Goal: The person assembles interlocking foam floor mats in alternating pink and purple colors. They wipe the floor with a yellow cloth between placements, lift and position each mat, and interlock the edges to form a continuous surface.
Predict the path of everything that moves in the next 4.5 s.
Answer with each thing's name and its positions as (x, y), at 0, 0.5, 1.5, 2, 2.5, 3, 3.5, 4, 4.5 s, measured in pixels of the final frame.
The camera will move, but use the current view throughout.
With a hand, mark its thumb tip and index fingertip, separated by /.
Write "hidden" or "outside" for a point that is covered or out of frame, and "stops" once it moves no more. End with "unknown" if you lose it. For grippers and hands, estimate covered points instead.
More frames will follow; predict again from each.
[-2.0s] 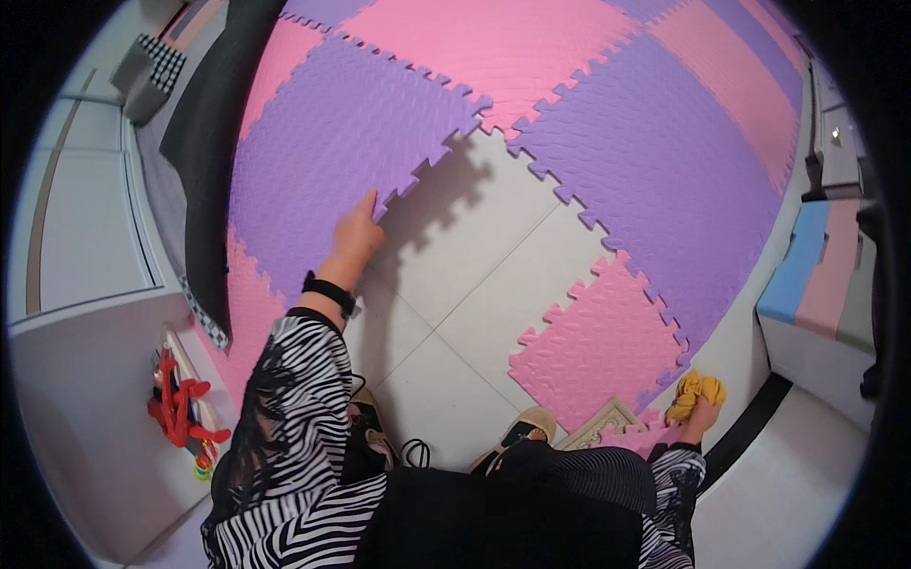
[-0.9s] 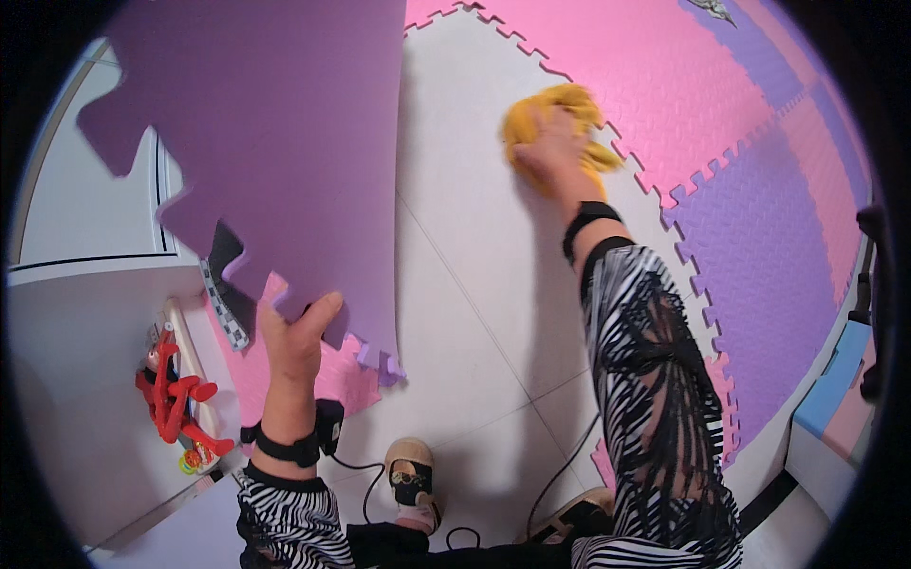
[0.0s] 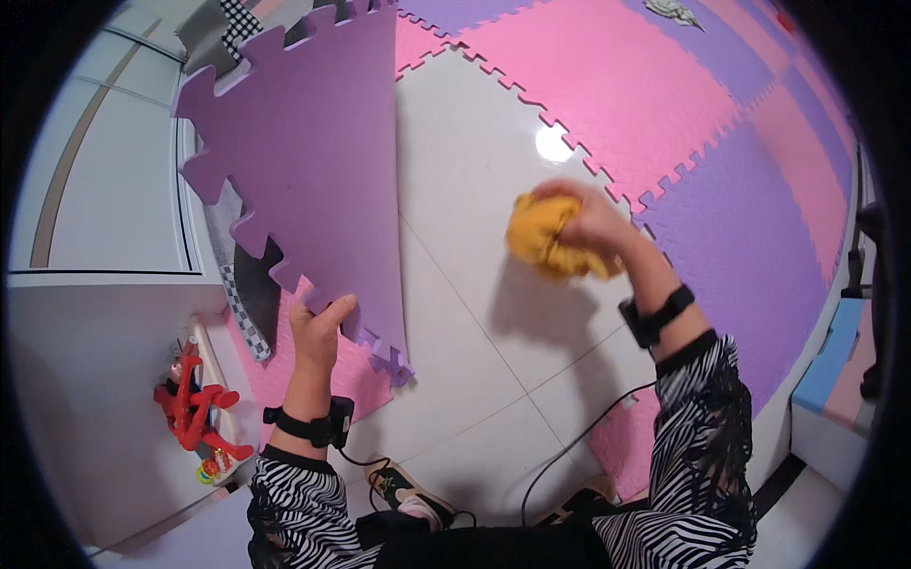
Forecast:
large purple foam mat: (306, 164) (320, 158) (334, 175) (370, 171) (366, 171) (355, 176) (371, 170) (391, 171) (413, 177)
yellow cloth: (552, 238) (482, 269) (503, 419) (503, 419) (512, 431) (531, 176) (480, 454) (608, 212) (529, 355)
left hand: (350, 298)/(347, 282) (355, 302)/(350, 287) (356, 304)/(353, 294) (368, 302)/(365, 286) (367, 301)/(364, 284) (365, 301)/(362, 286) (367, 298)/(365, 279) (417, 279)/(414, 250) (439, 277)/(437, 246)
right hand: (562, 242)/(538, 207) (490, 311)/(469, 289) (504, 179)/(502, 155) (505, 187)/(499, 172) (543, 444)/(517, 425) (553, 172)/(546, 150) (492, 455)/(472, 443) (620, 216)/(625, 171) (526, 361)/(516, 339)

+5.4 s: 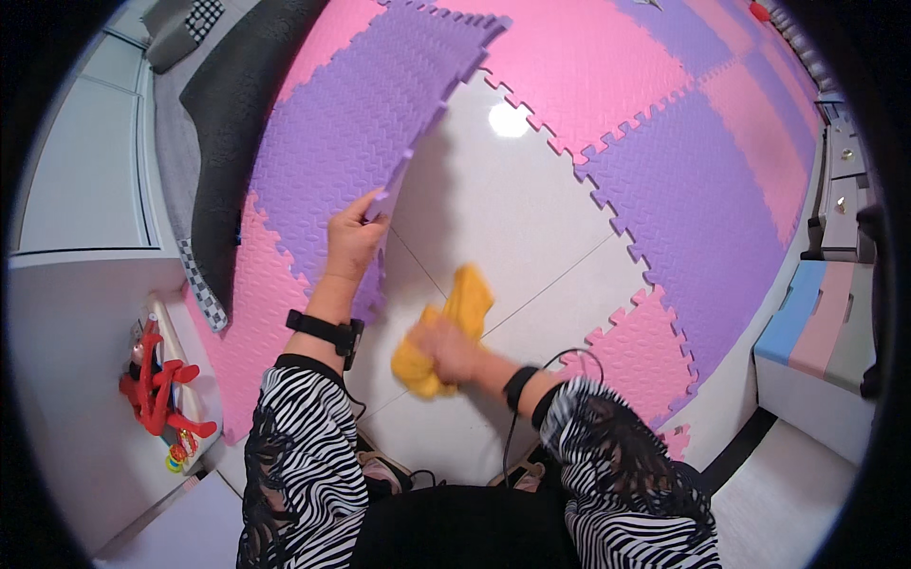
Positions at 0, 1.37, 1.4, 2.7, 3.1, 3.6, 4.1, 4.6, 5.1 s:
large purple foam mat: (353, 137) (397, 157) stops
yellow cloth: (441, 339) (503, 342) (512, 337) (615, 267) (464, 408) (573, 240) (460, 419) (436, 437) (434, 450)
small pink foam mat: (675, 442) (675, 442) (675, 442) (675, 442) (675, 442) (675, 442) (675, 442) (675, 442) (637, 491)
left hand: (386, 216)/(384, 190) (463, 254)/(470, 241) (463, 263)/(470, 250) (393, 254)/(396, 226) (393, 275)/(403, 243) (391, 280)/(402, 249) (395, 271)/(406, 242) (392, 259)/(404, 234) (351, 299)/(361, 284)
right hand: (431, 355)/(421, 343) (500, 346)/(498, 327) (505, 344)/(502, 326) (608, 263)/(620, 244) (450, 442)/(432, 428) (564, 236)/(582, 202) (448, 429)/(452, 399) (415, 444)/(425, 416) (602, 489)/(604, 502)

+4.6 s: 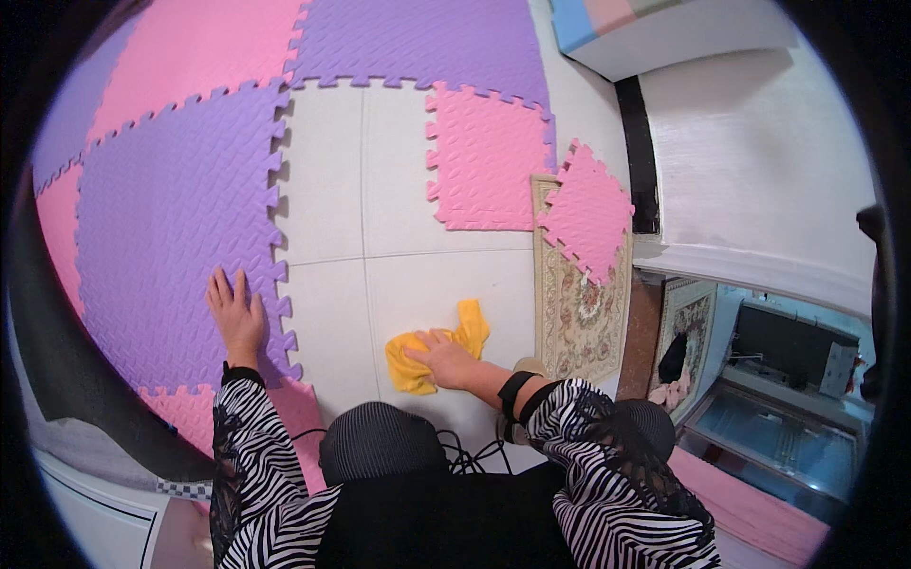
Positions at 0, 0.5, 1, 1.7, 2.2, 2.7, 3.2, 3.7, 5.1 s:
small pink foam mat: (588, 213) (581, 207) (582, 205) (569, 216) (567, 213) (582, 213) (684, 205) (606, 267) (531, 314)
left hand: (255, 296)/(240, 271) (269, 356)/(261, 338) (273, 376)/(267, 363) (262, 359)/(257, 348) (264, 360)/(260, 348) (266, 348)/(264, 337) (290, 321)/(290, 310) (316, 307)/(317, 298) (453, 323)/(449, 313)
right hand: (429, 376)/(409, 353) (579, 246)/(593, 253) (580, 256)/(598, 265) (577, 268)/(579, 276) (558, 260)/(560, 267) (587, 251)/(580, 245) (658, 259)/(662, 249) (589, 315)/(587, 309) (502, 302)/(509, 254)

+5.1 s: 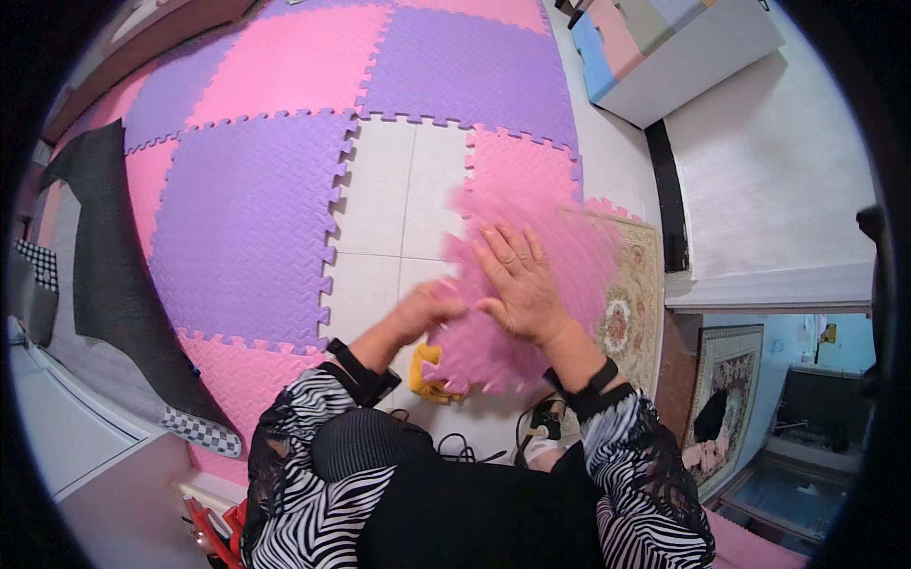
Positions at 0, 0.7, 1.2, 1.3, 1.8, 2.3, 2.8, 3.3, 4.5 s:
yellow cloth: (431, 376) (431, 376) (452, 370) stops
small pink foam mat: (524, 284) (299, 240) (385, 173) (387, 168) (394, 179) (404, 188) (407, 194) (410, 196) (436, 261)
left hand: (461, 301)/(461, 297) (253, 288)/(256, 276) (367, 214)/(360, 211) (376, 208)/(372, 208) (388, 222)/(396, 226) (388, 232)/(397, 239) (405, 239)/(410, 244) (409, 242)/(412, 247) (365, 262)/(366, 255)
right hand: (506, 286)/(511, 240) (508, 327)/(510, 313) (444, 369)/(441, 345) (446, 371)/(441, 347) (449, 375)/(440, 349) (449, 375)/(441, 349) (449, 374)/(442, 349) (452, 373)/(442, 349) (510, 310)/(490, 302)

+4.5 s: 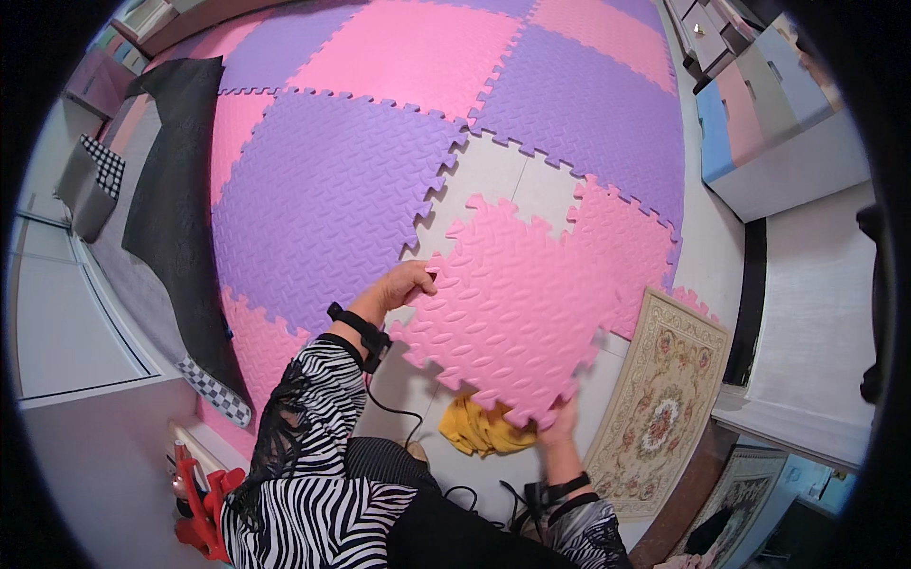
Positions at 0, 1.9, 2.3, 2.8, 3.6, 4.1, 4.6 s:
small pink foam mat: (510, 310) (507, 204) (497, 210) (504, 211) (500, 214) (487, 227) (485, 226)
left hand: (436, 290)/(440, 282) (440, 203)/(436, 182) (426, 204)/(430, 188) (433, 208)/(432, 192) (431, 212)/(427, 193) (419, 222)/(412, 202) (419, 222)/(411, 202)
right hand: (566, 382)/(549, 367) (515, 329)/(507, 332) stops

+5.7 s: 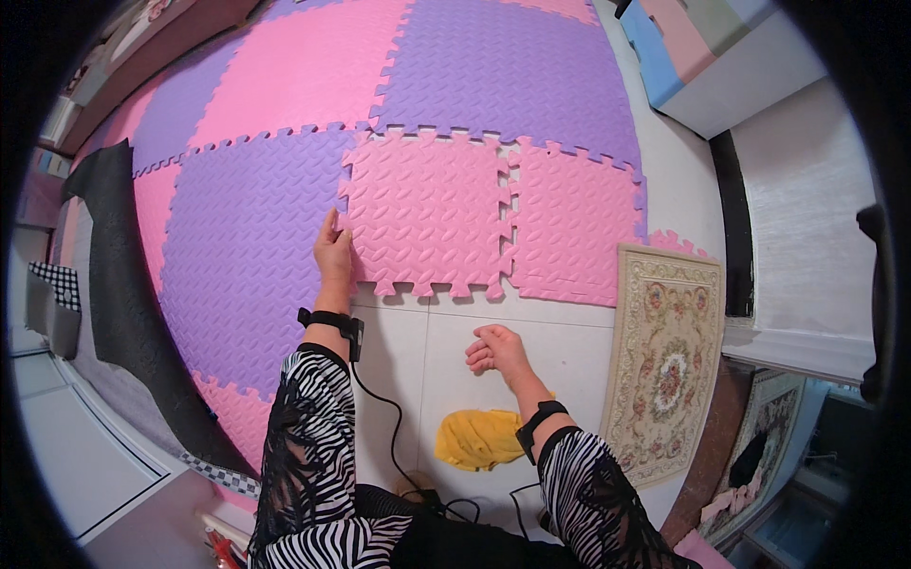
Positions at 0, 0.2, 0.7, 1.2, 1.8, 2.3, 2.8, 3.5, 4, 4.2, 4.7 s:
small pink foam mat: (424, 212) (423, 209) (426, 203) (443, 209) (437, 208) (392, 184) (365, 229) (371, 234) (398, 208) stops
left hand: (348, 230)/(332, 209) (347, 228)/(333, 204) (350, 219)/(336, 194) (366, 218)/(352, 197) (367, 219)/(352, 201) (365, 250)/(364, 248) (389, 280)/(388, 275) (321, 276)/(302, 276) (330, 250)/(326, 254) (342, 249)/(319, 252) (363, 258)/(360, 263)

